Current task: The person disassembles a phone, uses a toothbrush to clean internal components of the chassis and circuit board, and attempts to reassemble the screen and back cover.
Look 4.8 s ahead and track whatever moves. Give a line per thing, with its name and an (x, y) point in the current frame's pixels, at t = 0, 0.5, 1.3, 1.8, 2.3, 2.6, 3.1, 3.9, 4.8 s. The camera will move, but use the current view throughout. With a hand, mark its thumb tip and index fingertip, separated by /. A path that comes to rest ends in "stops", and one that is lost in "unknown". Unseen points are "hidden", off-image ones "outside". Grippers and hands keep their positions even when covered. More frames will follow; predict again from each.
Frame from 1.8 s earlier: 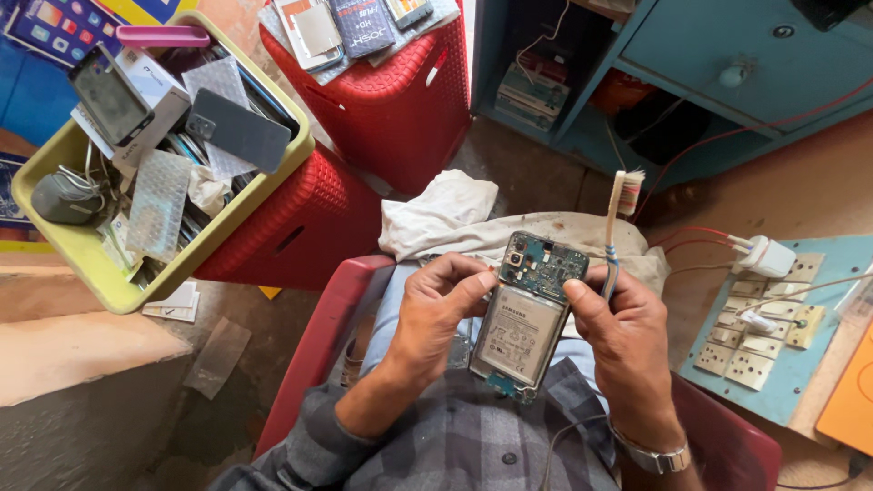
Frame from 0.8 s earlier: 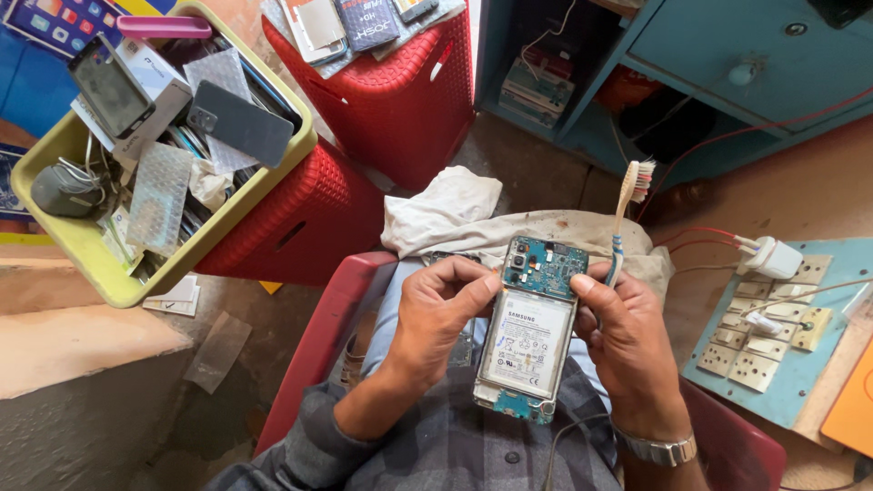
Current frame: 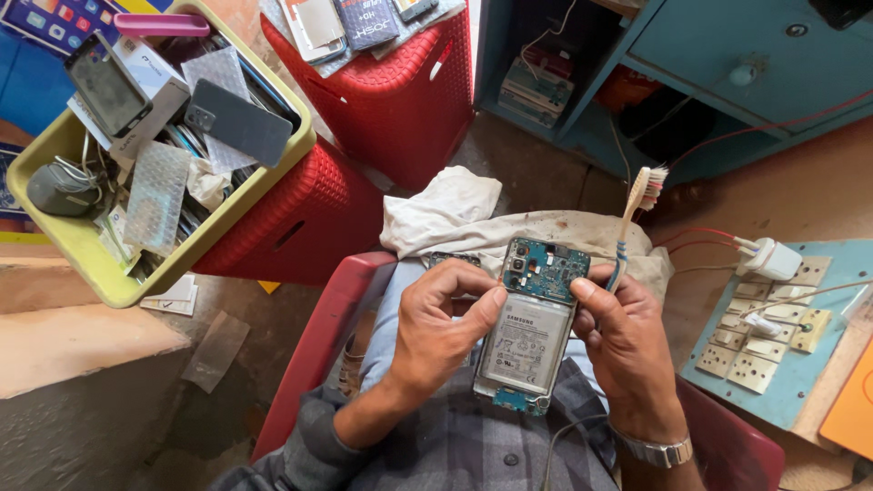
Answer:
opened Samsung phone with exposed battery: (531, 327) (528, 321) (527, 311) (518, 306) (523, 311) (524, 312) (519, 307) (480, 300) (474, 291)
white and blue toothbrush: (623, 235) (621, 236) (602, 249) (583, 253) (584, 250) (583, 250) (577, 254) (718, 201) hidden
left hand: (502, 296)/(500, 293) (504, 284)/(514, 265) (515, 287)/(518, 272) (510, 284)/(513, 272) (513, 290)/(519, 272) (513, 290)/(520, 272) (514, 286)/(518, 272) (470, 270)/(479, 255) (463, 262)/(467, 245)
right hand: (583, 283)/(581, 280) (580, 284)/(576, 280) (566, 290)/(561, 277) (553, 293)/(551, 280) (552, 290)/(549, 273) (552, 290)/(549, 273) (545, 291)/(544, 276) (687, 244)/(694, 209) (800, 74)/(814, 57)

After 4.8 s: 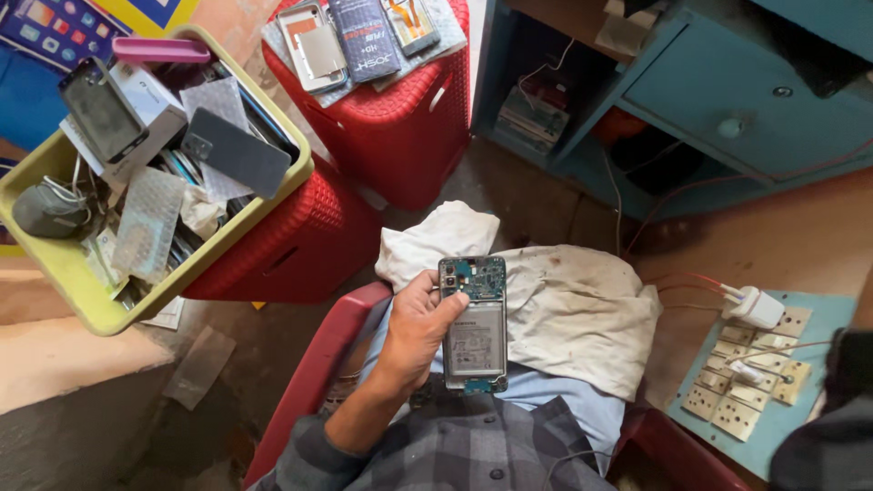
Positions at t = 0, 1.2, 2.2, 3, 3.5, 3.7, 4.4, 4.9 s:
opened Samsung phone with exposed battery: (473, 325) (482, 343) (472, 331) (484, 333) (523, 345) (532, 351) (534, 365) (538, 350)
stained white cloth: (525, 291) (525, 291) (525, 291) (521, 285) (532, 260) (527, 260) (519, 291) (519, 291)
left hand: (463, 295)/(468, 278) (477, 307)/(480, 285) (459, 299)/(461, 283) (475, 306)/(484, 288) (512, 315)/(524, 296) (517, 319)/(533, 294) (524, 336)/(534, 290) (531, 325)/(529, 298)
right hand: (791, 130)/(803, 116) (588, 336)/(589, 319) (650, 289)/(656, 281) (608, 288)/(606, 287) (633, 283)/(627, 279) (652, 286)/(655, 275) (561, 334)/(549, 315) (569, 323)/(557, 307)

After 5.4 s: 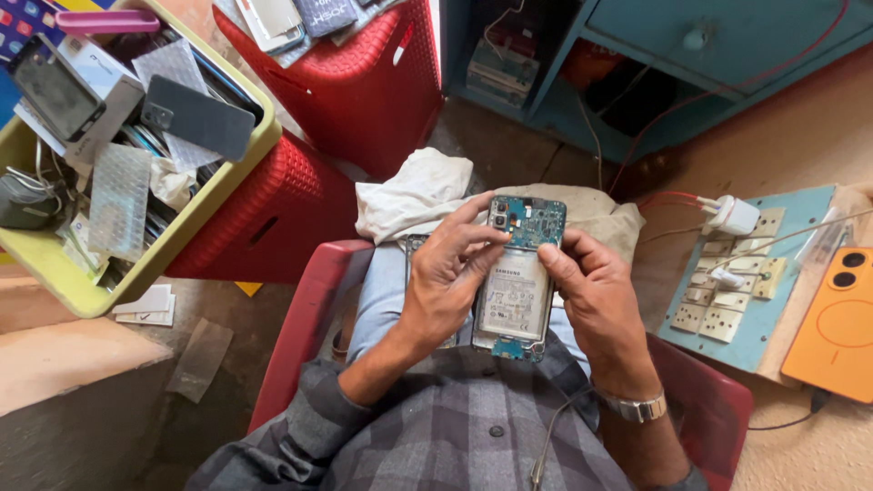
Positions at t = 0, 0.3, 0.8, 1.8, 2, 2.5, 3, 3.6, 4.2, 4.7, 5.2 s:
opened Samsung phone with exposed battery: (520, 278) (519, 280) (515, 287) (513, 304) stops
left hand: (500, 251)/(506, 239) (496, 254)/(500, 245) (498, 259)/(489, 243) (473, 249)/(486, 245) (474, 250)/(487, 244) (481, 265)/(489, 242) (492, 280)/(497, 264) (492, 299)/(497, 284) (493, 289)/(493, 247) stops
right hand: (548, 250)/(534, 239) (548, 256)/(535, 242) (533, 272)/(531, 254) (536, 271)/(528, 257) (536, 270)/(527, 259) (541, 268)/(530, 256) (540, 274)/(530, 260) (523, 286)/(516, 260) stops

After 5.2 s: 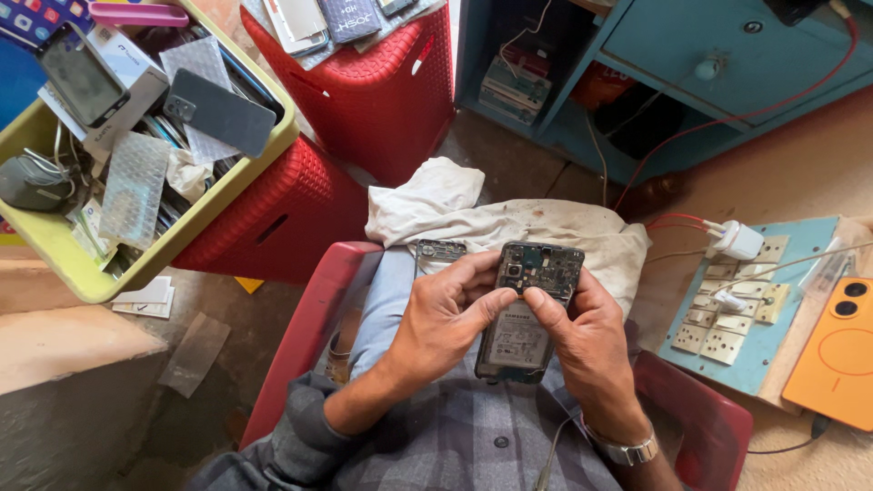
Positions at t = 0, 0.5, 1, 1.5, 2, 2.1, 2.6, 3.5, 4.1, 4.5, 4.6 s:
opened Samsung phone with exposed battery: (529, 312) (528, 307) (524, 306) (514, 305) (429, 281) (431, 285) (461, 320) (551, 249) (542, 354) (490, 336) (482, 327)
red charging cable: (674, 218) (674, 218) (674, 218) (674, 218) (674, 218) (674, 218) (656, 217) (673, 270) (602, 256) (707, 233) (713, 240)
left hand: (511, 296)/(515, 254) (512, 302)/(511, 262) (504, 294)/(507, 255) (504, 288)/(501, 264) (409, 251)/(420, 218) (410, 255)/(423, 227) (457, 281)/(469, 271) (543, 212)/(558, 198) (553, 346)/(558, 322) (503, 324)/(507, 304) (497, 310)/(501, 292)
right hand: (533, 293)/(529, 269) (530, 293)/(532, 270) (536, 290)/(527, 263) (529, 290)/(517, 263) (633, 262)/(633, 252) (639, 260)/(641, 252) (602, 222)/(586, 227) (654, 290)/(636, 280) (622, 228)/(572, 206) outside outside

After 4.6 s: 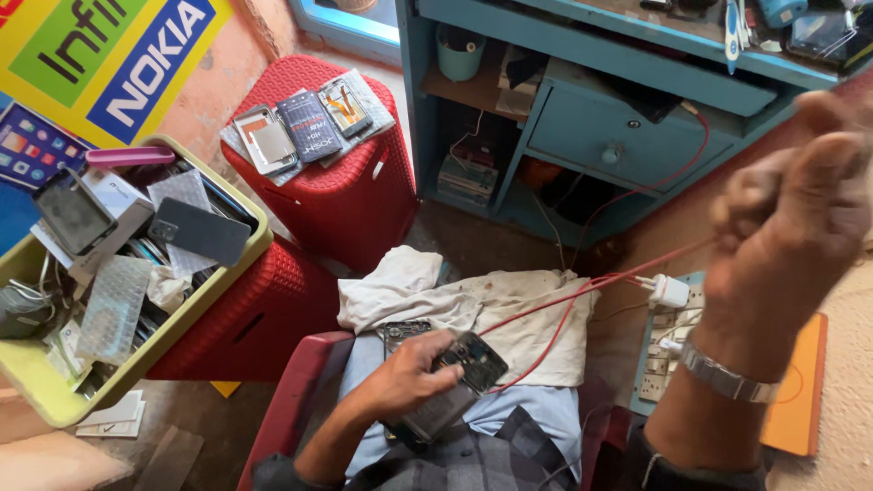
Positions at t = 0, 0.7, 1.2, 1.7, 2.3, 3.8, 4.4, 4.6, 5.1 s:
opened Samsung phone with exposed battery: (445, 389) (400, 242) (397, 247) (393, 249) (404, 278) stops
red charging cable: (580, 291) (521, 336) (514, 342) (513, 347) (527, 347) (515, 339) stops
left hand: (456, 371)/(459, 354) (370, 227)/(382, 219) (365, 231)/(370, 223) (361, 235)/(362, 228) (374, 267)/(373, 251) stops
right hand: (818, 163)/(776, 133) (447, 320)/(451, 305) (441, 313)/(444, 297) (446, 317)/(444, 307) (463, 315)/(451, 332) (462, 319)/(448, 329) stops

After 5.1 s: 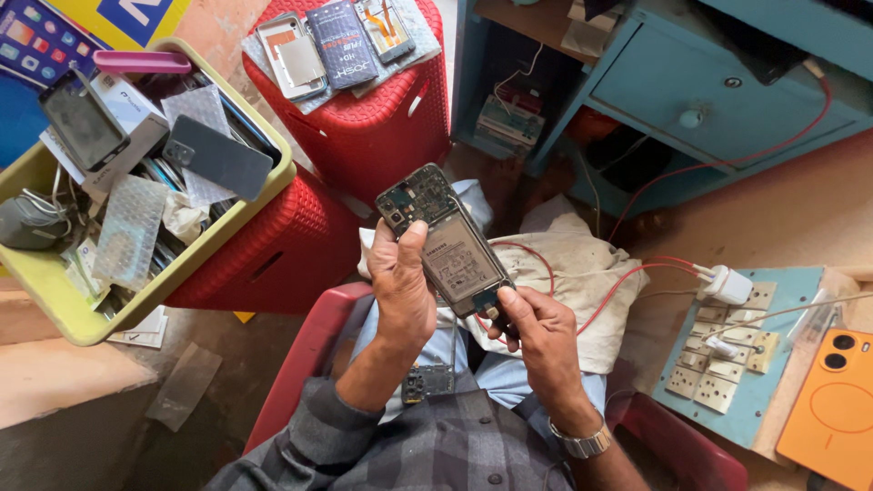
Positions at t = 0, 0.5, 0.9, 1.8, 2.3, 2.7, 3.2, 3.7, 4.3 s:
opened Samsung phone with exposed battery: (445, 240) (446, 241) (445, 241) (442, 241) (427, 229) (426, 231) (427, 234) (411, 227) (464, 262)
red charging cable: (581, 327) (583, 327) (584, 328) (582, 328) (581, 326) (582, 326) (582, 326) (576, 331) (596, 307)
left hand: (416, 226)/(416, 209) (417, 226)/(417, 209) (416, 226)/(416, 210) (413, 228)/(414, 211) (395, 216)/(397, 197) (394, 217)/(394, 199) (394, 220)/(395, 201) (378, 217)/(377, 199) (444, 235)/(449, 215)
right hand: (508, 292)/(488, 299) (509, 292)/(489, 297) (510, 292)/(489, 299) (506, 291)/(489, 303) (494, 304)/(487, 290) (494, 305)/(486, 290) (494, 306)/(487, 289) (493, 315)/(487, 290) (516, 303)/(510, 286)

